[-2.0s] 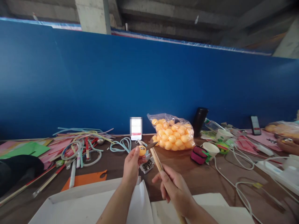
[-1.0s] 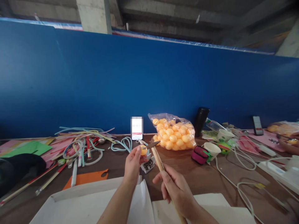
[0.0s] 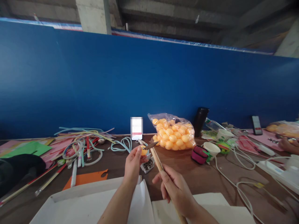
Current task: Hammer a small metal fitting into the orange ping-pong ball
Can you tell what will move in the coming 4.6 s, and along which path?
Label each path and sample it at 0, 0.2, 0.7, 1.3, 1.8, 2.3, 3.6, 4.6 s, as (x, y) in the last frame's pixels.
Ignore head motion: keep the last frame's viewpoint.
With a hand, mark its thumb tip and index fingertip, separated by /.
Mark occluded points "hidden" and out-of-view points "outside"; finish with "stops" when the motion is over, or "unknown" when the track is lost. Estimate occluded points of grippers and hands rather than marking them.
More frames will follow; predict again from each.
small wooden-handled hammer: (163, 172) (163, 172) (162, 172) (162, 172) (165, 172) (163, 172) (174, 183) hidden
right hand: (160, 170)/(154, 170) (160, 170)/(154, 170) (160, 170)/(154, 171) (160, 170)/(153, 171) (163, 168)/(155, 166) (161, 171)/(154, 171) (167, 173)/(165, 166) (146, 162)/(146, 164)

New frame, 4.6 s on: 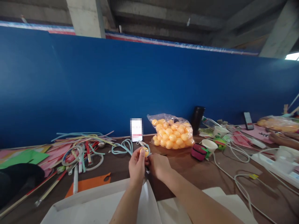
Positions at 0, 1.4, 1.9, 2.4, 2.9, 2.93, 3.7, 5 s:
right hand: (149, 162)/(148, 165) (153, 152)/(152, 152) stops

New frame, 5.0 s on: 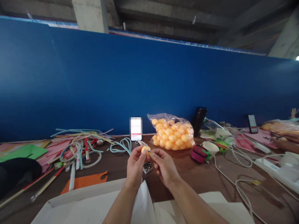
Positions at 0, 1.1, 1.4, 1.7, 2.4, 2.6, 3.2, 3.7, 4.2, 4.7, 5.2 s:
small wooden-handled hammer: hidden hidden hidden hidden (171, 180) (172, 179) (174, 167) (170, 171) (170, 171) (170, 172) (167, 173)
small metal fitting: (149, 151) (149, 150) (147, 151) (149, 153) (142, 149) (142, 150) (143, 149) hidden hidden hidden hidden
left hand: (146, 150)/(145, 146) (146, 149)/(145, 145) (145, 150)/(145, 147) (147, 152)/(146, 147) (139, 149)/(141, 149) (139, 149)/(141, 147) (140, 149)/(139, 146) (143, 150)/(142, 147) stops
right hand: (151, 152)/(151, 154) (151, 151)/(151, 154) (149, 152)/(150, 154) (149, 152)/(152, 154) (167, 179)/(170, 172) (170, 179)/(168, 176) (168, 169)/(160, 169) (163, 173)/(157, 174) (162, 172)/(157, 171) stops

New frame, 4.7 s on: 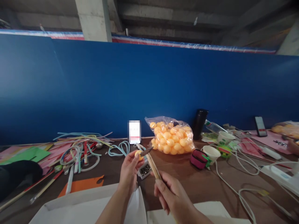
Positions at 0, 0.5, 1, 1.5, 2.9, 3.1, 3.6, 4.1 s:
right hand: (156, 179)/(151, 178) (155, 180)/(150, 178) (155, 180)/(150, 178) (155, 180)/(149, 178) (154, 180)/(150, 180) (154, 179)/(150, 179) (158, 175)/(153, 175) (156, 177)/(154, 186)

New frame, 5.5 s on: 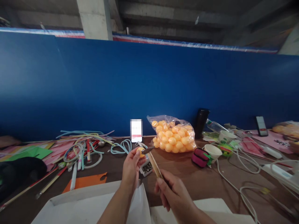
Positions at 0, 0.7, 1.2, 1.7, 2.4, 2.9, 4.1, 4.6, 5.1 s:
small wooden-handled hammer: (160, 178) (159, 178) (159, 179) (158, 179) (159, 179) (158, 179) (173, 179) (174, 191) (174, 191)
right hand: (157, 177)/(155, 185) (156, 178)/(154, 184) (157, 176)/(154, 182) (156, 177)/(154, 183) (156, 177)/(153, 182) (156, 177)/(154, 183) (171, 174)/(170, 170) (149, 167)/(147, 169) (147, 167)/(147, 169)

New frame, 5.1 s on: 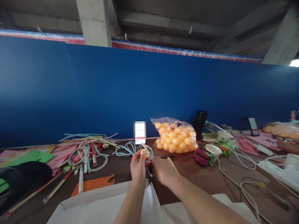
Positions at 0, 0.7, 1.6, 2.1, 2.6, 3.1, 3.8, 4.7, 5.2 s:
orange ping-pong ball: (145, 154) (145, 154) (148, 154) (150, 154) stops
small metal fitting: hidden (157, 159) (163, 158) (162, 158) (163, 157) (162, 158) (161, 158) (160, 159) (164, 156)
left hand: (144, 151)/(143, 150) (145, 150)/(143, 150) (147, 151)/(146, 150) (148, 152)/(149, 151) stops
right hand: (154, 167)/(153, 170) (157, 160)/(157, 162) (164, 157)/(164, 159) (164, 157)/(163, 157) (166, 155)/(165, 158) (165, 156)/(165, 158) (164, 158)/(164, 158) (165, 156)/(164, 158) (167, 154)/(167, 156)

